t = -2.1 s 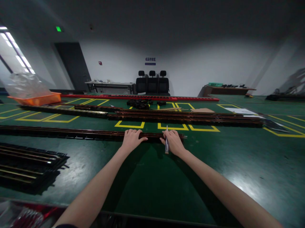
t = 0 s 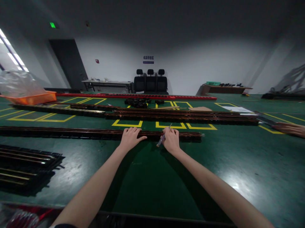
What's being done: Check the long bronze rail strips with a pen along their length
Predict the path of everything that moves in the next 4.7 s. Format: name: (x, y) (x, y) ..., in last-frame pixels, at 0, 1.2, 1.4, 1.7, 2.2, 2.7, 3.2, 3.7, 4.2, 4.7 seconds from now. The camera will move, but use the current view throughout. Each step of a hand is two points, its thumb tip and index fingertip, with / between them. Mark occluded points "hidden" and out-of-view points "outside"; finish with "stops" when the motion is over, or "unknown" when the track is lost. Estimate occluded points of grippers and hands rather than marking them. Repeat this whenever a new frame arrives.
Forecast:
long bronze rail strip bundle: (99, 134) (116, 134) (116, 134) (115, 135) (116, 134) (125, 135) (126, 135) (132, 135) (135, 135) (136, 135)

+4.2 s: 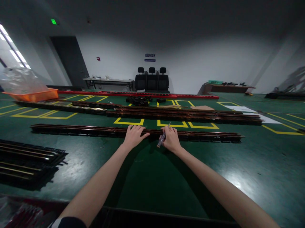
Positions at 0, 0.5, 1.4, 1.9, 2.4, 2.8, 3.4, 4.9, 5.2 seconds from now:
long bronze rail strip bundle: (137, 133) (138, 133) (146, 134) (151, 134) (153, 134) (154, 135) (156, 135) (165, 136) (165, 136)

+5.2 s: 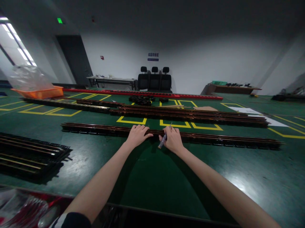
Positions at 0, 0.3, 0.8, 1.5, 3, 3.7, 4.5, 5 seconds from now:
long bronze rail strip bundle: (168, 136) (168, 135) (168, 136) (168, 135) (183, 137) (188, 137) (194, 138) (198, 139)

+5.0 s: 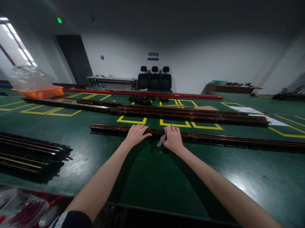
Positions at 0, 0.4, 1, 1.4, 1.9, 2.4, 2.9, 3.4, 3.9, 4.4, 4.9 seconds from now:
long bronze rail strip bundle: (198, 138) (198, 138) (200, 139) (201, 139) (209, 140) (209, 140) (217, 141) (219, 140) (221, 141) (227, 142) (228, 142)

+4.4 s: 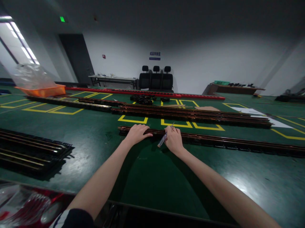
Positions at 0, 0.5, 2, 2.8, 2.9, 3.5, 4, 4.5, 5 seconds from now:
long bronze rail strip bundle: (229, 143) (229, 143) (216, 141) (213, 140) stops
gray pen: (163, 139) (163, 139) (160, 129) (137, 124) (137, 125) (136, 124) (137, 124) (137, 124) (143, 125)
left hand: (153, 134)/(149, 129) (153, 134)/(149, 129) (121, 123)/(124, 126) (118, 125)/(123, 124) (118, 125)/(123, 125) (118, 126)/(124, 125) (118, 126)/(124, 125) (117, 125)/(123, 124) (122, 123)/(125, 126)
right hand: (168, 136)/(165, 133) (160, 135)/(165, 133) (153, 123)/(152, 123) (127, 127)/(127, 127) (127, 128)/(126, 127) (128, 127)/(126, 128) (128, 127)/(126, 127) (129, 127)/(127, 128) (135, 128)/(133, 129)

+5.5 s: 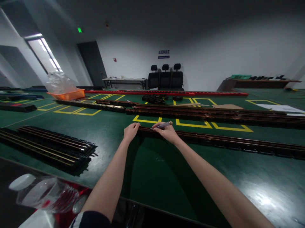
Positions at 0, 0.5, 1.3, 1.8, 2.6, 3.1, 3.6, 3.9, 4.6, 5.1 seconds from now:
gray pen: (163, 125) (163, 124) (170, 125) (173, 125) (173, 125) (174, 124) (175, 124) (177, 123) (186, 125) (186, 125)
left hand: (138, 123)/(140, 127) (138, 123)/(140, 127) (138, 124)/(141, 127) (138, 123)/(141, 126) (155, 127)/(154, 131) (155, 127)/(154, 130) (160, 135)/(155, 129) (161, 137)/(155, 129) (164, 135)/(158, 129) (163, 134)/(158, 129)
right hand: (154, 128)/(152, 129) (154, 128)/(152, 128) (162, 129)/(160, 130) (163, 129)/(162, 130) (164, 129)/(163, 130) (163, 128)/(164, 129) (165, 128)/(165, 128) (167, 128)/(166, 129) (174, 128)/(174, 130) (175, 128)/(175, 130)

